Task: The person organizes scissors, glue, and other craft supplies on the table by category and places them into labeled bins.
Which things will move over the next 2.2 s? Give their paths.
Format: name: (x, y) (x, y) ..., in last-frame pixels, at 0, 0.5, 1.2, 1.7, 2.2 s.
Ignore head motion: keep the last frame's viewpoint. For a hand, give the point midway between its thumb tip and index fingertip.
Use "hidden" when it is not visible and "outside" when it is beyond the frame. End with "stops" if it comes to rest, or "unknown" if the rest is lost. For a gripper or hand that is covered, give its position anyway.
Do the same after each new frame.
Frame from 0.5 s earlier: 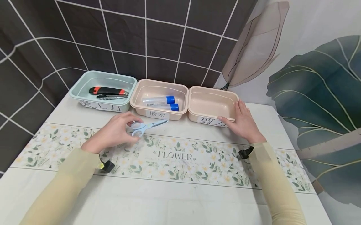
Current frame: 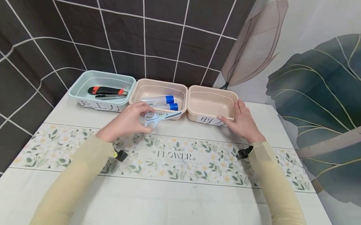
light blue scissors: (160, 117) (181, 103) (206, 99) (207, 104) (205, 110)
left hand: (156, 120) (176, 105) (202, 100) (208, 101) (207, 91)

